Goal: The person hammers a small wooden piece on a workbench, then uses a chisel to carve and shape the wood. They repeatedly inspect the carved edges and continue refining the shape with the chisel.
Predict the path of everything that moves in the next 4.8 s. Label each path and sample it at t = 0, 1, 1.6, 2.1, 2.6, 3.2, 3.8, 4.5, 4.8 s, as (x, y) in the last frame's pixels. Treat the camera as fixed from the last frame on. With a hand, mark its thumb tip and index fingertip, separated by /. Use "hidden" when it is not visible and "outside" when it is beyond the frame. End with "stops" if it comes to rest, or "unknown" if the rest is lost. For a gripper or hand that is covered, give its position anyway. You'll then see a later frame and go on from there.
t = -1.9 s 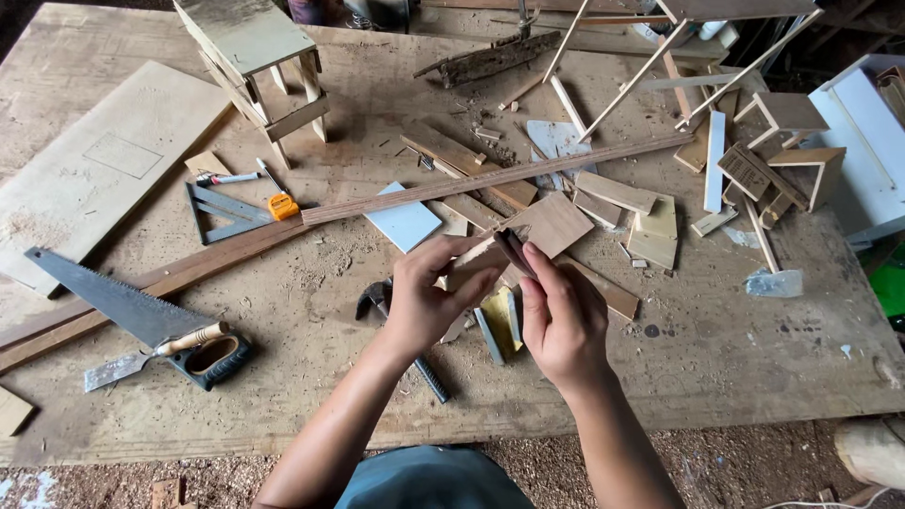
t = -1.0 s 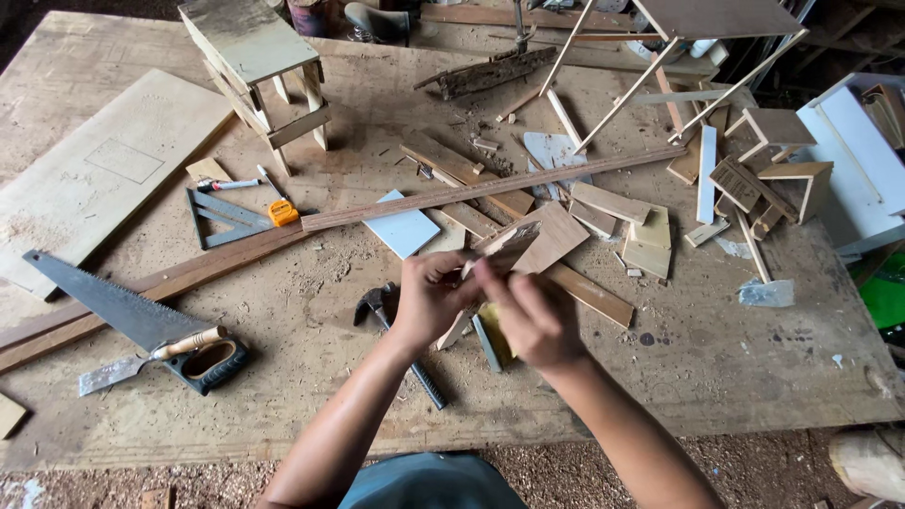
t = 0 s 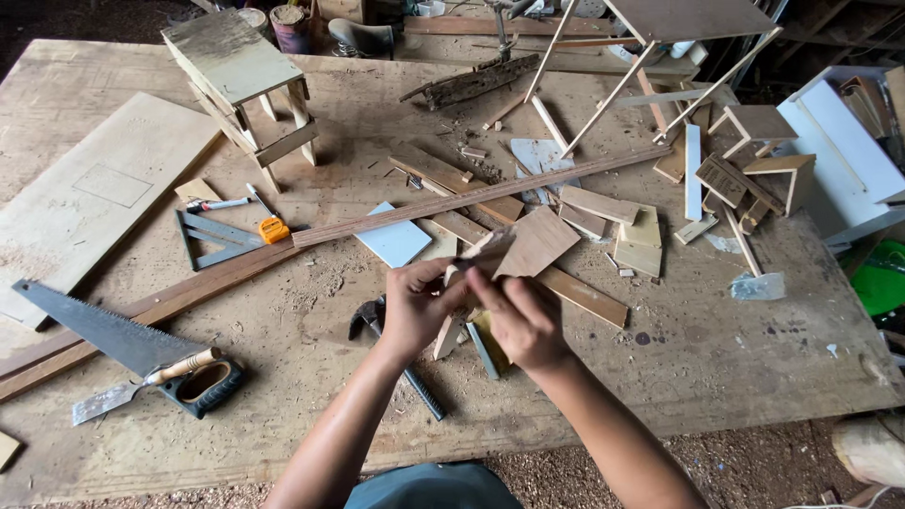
folded dark sandpaper strip: (464, 264) (439, 270) (478, 261) (471, 260) (465, 261) (467, 274) (468, 279) (459, 281) (447, 289)
left hand: (466, 280)/(467, 266) (464, 278)/(465, 274) (466, 278)/(464, 259) (465, 274)/(463, 260) (458, 278)/(461, 245) (466, 290)/(469, 253) (469, 295)/(476, 266) (478, 297)/(482, 284) (472, 298)/(475, 286)
right hand: (482, 282)/(468, 269) (471, 279)/(451, 272) (481, 266)/(485, 252) (487, 269)/(483, 255) (470, 268)/(473, 252) (480, 275)/(477, 267) (483, 284)/(476, 280) (473, 287)/(474, 286) (476, 285)/(468, 282)

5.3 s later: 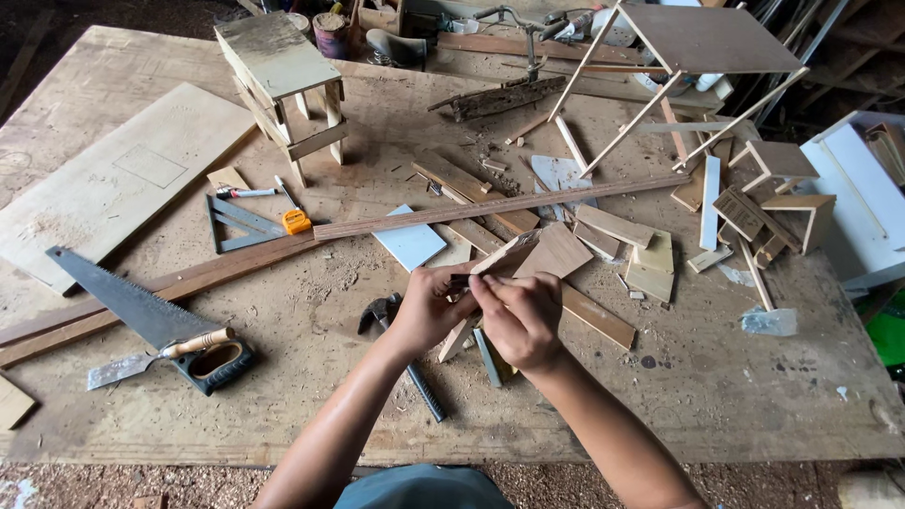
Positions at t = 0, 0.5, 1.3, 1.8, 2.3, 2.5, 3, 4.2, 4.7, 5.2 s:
small thin plywood piece: (493, 266) (487, 267) (480, 276) (479, 277) (478, 274) (477, 277) (479, 274) (480, 261) (521, 269) (507, 283)
folded dark sandpaper strip: (462, 280) (463, 279) (482, 259) (483, 257) (485, 250) (476, 259) (475, 259) (570, 268) (584, 281) (536, 270)
left hand: (482, 297)/(487, 284) (479, 295)/(482, 286) (476, 293)/(483, 279) (476, 291)/(484, 268) (477, 291)/(484, 267) (476, 290)/(486, 267) (477, 291)/(485, 268) (469, 249)/(476, 227) (503, 257)/(509, 242) (505, 291)/(498, 270)
right hand: (488, 280)/(484, 275) (481, 275)/(480, 265) (486, 275)/(484, 266) (483, 276)/(481, 268) (483, 275)/(485, 268) (495, 265)/(493, 259) (490, 269)/(489, 263) (567, 282)/(575, 279) (585, 296)/(591, 291) (537, 284)/(545, 275)

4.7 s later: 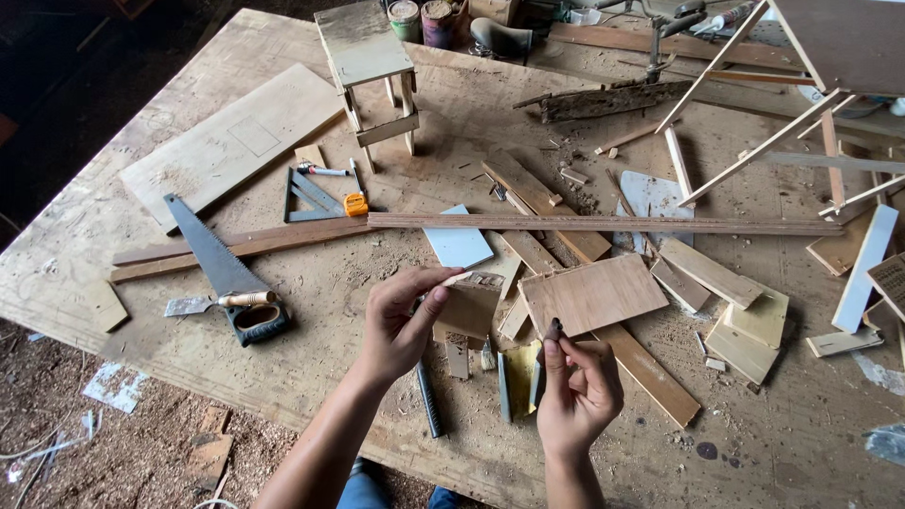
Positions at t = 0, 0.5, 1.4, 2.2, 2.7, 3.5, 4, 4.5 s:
small thin plywood piece: (465, 307) (448, 320) (441, 297) (432, 294) (433, 291) (422, 310) (434, 308) (442, 306)
folded dark sandpaper strip: (553, 331) (477, 312) (425, 300) (419, 279) (409, 300) (421, 286) (515, 254) (455, 264)
left hand: (446, 289)/(457, 273) (444, 328)/(442, 303) (427, 319)/(417, 306) (424, 313)/(418, 298) (423, 315)/(411, 310) (420, 317)/(425, 298) (423, 319)/(424, 298) (429, 323)/(428, 305)
right hand: (550, 349)/(557, 344) (477, 327)/(484, 320) (432, 321)/(425, 300) (434, 302)/(426, 290) (416, 306)/(419, 312) (447, 283)/(438, 276) (522, 272)/(522, 266) (459, 285)/(454, 277)

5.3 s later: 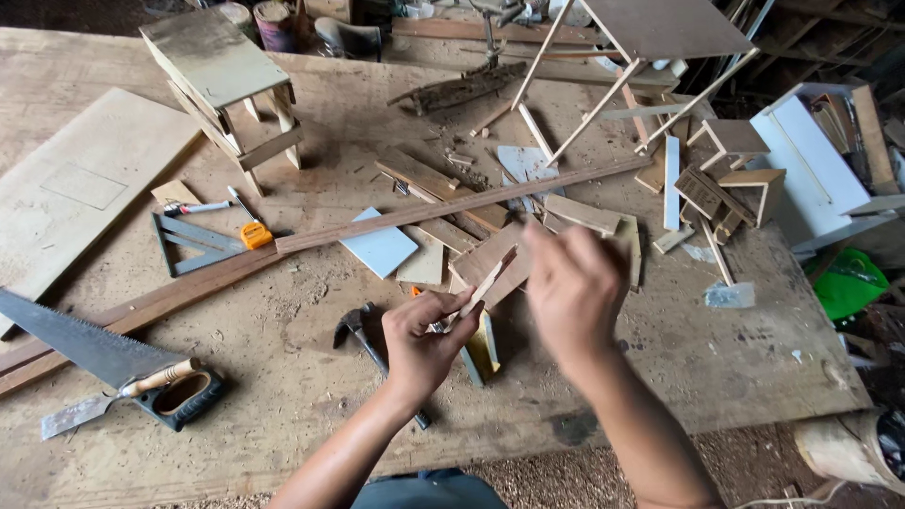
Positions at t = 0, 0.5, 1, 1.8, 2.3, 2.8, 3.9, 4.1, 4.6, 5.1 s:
folded dark sandpaper strip: (526, 221) (517, 282) (507, 279) (502, 276) (503, 283) (505, 288) (505, 286) (514, 290) (507, 291) (512, 285)
left hand: (473, 314)/(467, 300) (489, 315)/(494, 300) (470, 279)/(466, 264) (474, 290)/(472, 260) (472, 292)/(472, 264) (478, 296)/(477, 272) (481, 294)/(485, 273) (482, 294)/(482, 271) (486, 302)/(488, 281) (492, 295)/(494, 273)
right hand: (528, 245)/(522, 234) (519, 284)/(518, 277) (511, 291)/(515, 285) (495, 283)/(495, 281) (500, 277)/(496, 289) (504, 281)/(499, 299) (505, 282)/(500, 299) (509, 281)/(500, 289) (509, 294)/(502, 301) (505, 289)/(506, 299)

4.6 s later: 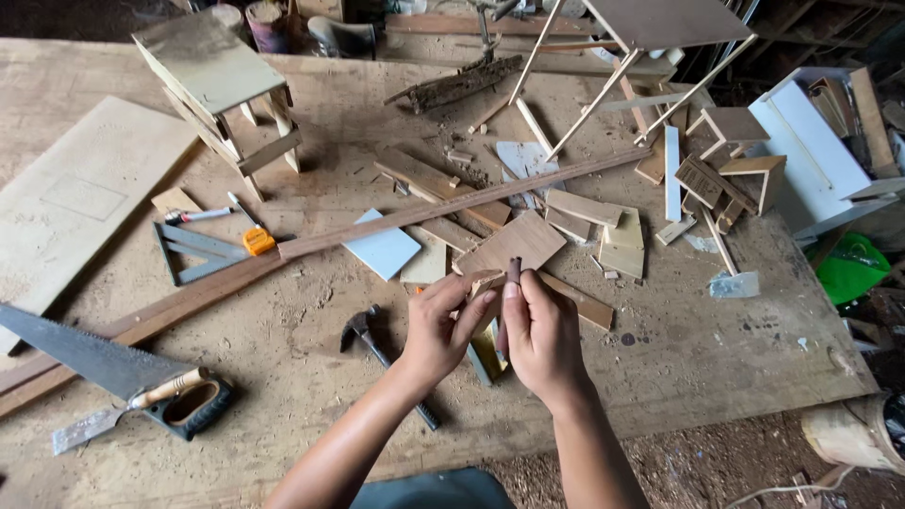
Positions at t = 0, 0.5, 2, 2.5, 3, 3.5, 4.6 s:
small thin plywood piece: (482, 294) (486, 284) (475, 302) (458, 297) (442, 290) (437, 286) (478, 318)
folded dark sandpaper strip: (511, 287) (516, 281) (511, 287) (491, 283) (471, 299) (495, 303) (479, 302)
left hand: (490, 299)/(491, 278) (496, 292)/(497, 269) (473, 296)/(474, 273) (451, 280)/(448, 262) (430, 270)/(430, 255) (420, 263)/(408, 228) (457, 288)/(457, 274)
right hand: (513, 290)/(506, 297) (510, 286)/(510, 295) (513, 286)/(506, 292) (490, 289)/(477, 288) (474, 295)/(459, 303) (500, 295)/(491, 311) (486, 298)/(482, 315)

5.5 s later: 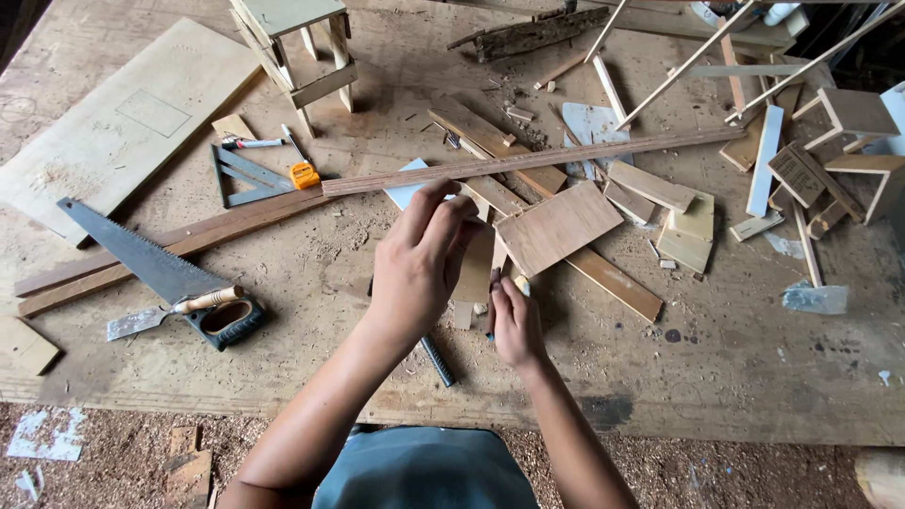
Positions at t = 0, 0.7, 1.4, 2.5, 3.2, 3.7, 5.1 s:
small thin plywood piece: (474, 263) (462, 267) (469, 264) (471, 253) (453, 232) (453, 241) (499, 285)
folded dark sandpaper strip: (493, 294) (480, 287) (481, 309) (474, 313) (482, 292) (492, 311) (517, 279)
left hand: (471, 227)/(466, 200) (467, 223)/(463, 198) (478, 225)/(475, 200) (496, 236)/(466, 148) (485, 216)/(424, 155) (493, 229)/(426, 177) (515, 262)/(521, 223)
right hand: (493, 275)/(484, 291) (490, 282)/(482, 301) (486, 295)/(474, 314) (478, 292)/(469, 316) (488, 286)/(480, 301) (499, 298)/(488, 306) (525, 268)/(509, 283)

